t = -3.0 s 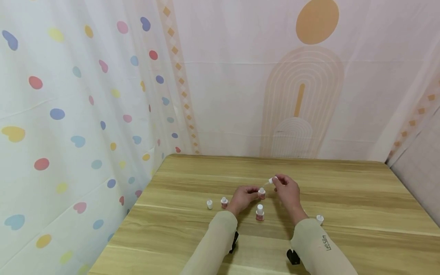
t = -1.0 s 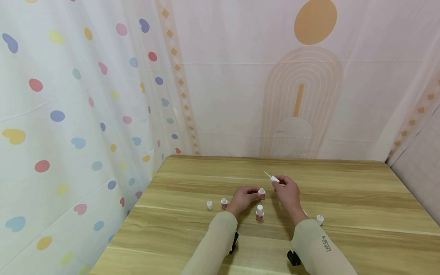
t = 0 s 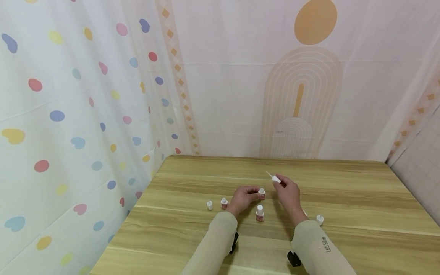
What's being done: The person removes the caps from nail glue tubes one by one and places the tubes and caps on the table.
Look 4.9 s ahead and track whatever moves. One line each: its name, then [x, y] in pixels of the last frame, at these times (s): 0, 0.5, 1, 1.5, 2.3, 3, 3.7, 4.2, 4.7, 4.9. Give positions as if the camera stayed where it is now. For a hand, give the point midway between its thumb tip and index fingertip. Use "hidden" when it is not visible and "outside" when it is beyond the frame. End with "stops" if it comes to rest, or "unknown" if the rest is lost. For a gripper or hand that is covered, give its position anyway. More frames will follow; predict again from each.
white brush cap: [276, 180] [275, 179] [276, 179] [276, 179] [274, 179] [274, 179] [274, 180] [272, 181] [271, 185] [271, 187]
right hand: [264, 178] [264, 179] [264, 178] [264, 178] [263, 179] [263, 179] [262, 180] [260, 181] [259, 185] [259, 187]

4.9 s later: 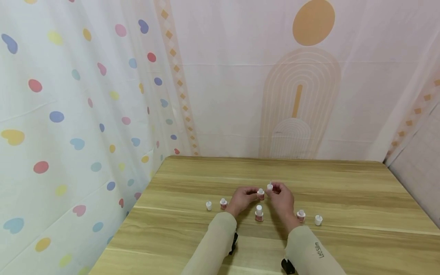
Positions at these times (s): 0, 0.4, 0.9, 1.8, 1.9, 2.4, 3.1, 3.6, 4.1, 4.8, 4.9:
white brush cap: [269, 187] [270, 190] [270, 195] stops
left hand: [251, 193] [251, 193] [250, 193] [251, 194] [251, 194] [251, 194] [251, 193] [249, 190] [245, 181] [242, 183] [242, 187]
right hand: [258, 187] [258, 190] [258, 194] [259, 197] [259, 197] [259, 198] [259, 198] [259, 194] [262, 184] [256, 201] [255, 204]

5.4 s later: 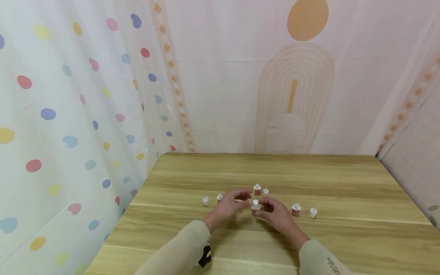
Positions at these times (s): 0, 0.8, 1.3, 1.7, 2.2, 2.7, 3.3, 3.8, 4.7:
left hand: [242, 196] [245, 201] [246, 201] stops

